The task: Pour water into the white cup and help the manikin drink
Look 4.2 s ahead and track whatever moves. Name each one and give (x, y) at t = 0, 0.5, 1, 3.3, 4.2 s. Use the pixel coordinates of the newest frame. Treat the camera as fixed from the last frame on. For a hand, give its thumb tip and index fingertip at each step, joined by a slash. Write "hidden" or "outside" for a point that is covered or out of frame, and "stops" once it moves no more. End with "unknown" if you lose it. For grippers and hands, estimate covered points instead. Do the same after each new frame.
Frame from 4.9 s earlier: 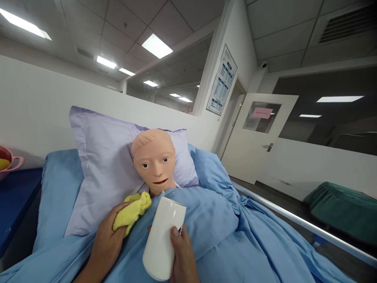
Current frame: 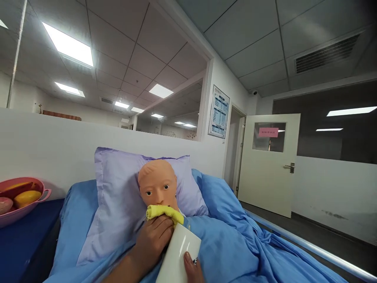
yellow cloth: (164, 213) (169, 206) (166, 211) outside outside
left hand: (174, 233)/(177, 229) (176, 223)/(181, 219) (163, 219)/(175, 218) outside outside

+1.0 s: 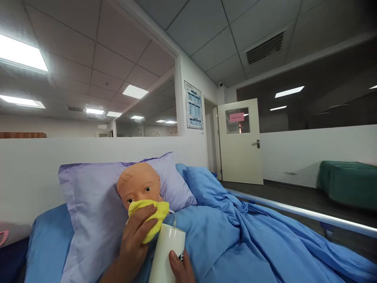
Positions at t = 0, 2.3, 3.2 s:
yellow cloth: (149, 217) outside outside
left hand: (144, 227)/(157, 222) outside outside

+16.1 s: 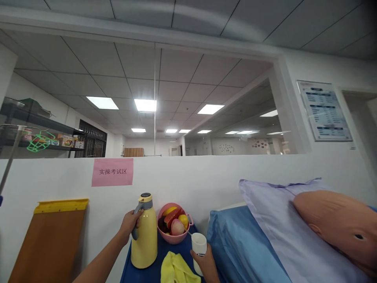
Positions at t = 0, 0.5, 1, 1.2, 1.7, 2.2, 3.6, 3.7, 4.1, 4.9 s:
white cup: (199, 253) (202, 254) (196, 234) (197, 273) outside outside outside outside outside outside
yellow thermos jug with gray handle: (144, 233) (146, 236) (106, 219) (68, 240) (81, 274) outside (147, 276) (149, 274) (149, 273) (139, 273)
left hand: (144, 209)/(138, 218) (141, 200)/(139, 208) (133, 150)/(133, 153) (141, 150)/(143, 152) (170, 163)/(172, 168) (189, 185)/(187, 191) (205, 195)/(203, 202) (206, 196)/(204, 203) (211, 197)/(208, 202) (209, 200)/(206, 204)
right hand: (194, 249)/(201, 243) (199, 251)/(202, 241) (202, 248)/(201, 223) outside/(204, 256) outside unknown

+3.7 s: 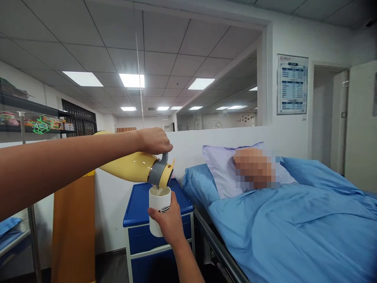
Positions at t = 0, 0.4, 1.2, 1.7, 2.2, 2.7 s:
left hand: (161, 147)/(160, 150) (162, 147)/(162, 150) (162, 148)/(161, 151) (161, 149)/(160, 152) (161, 152)/(161, 155) (163, 155)/(162, 158)

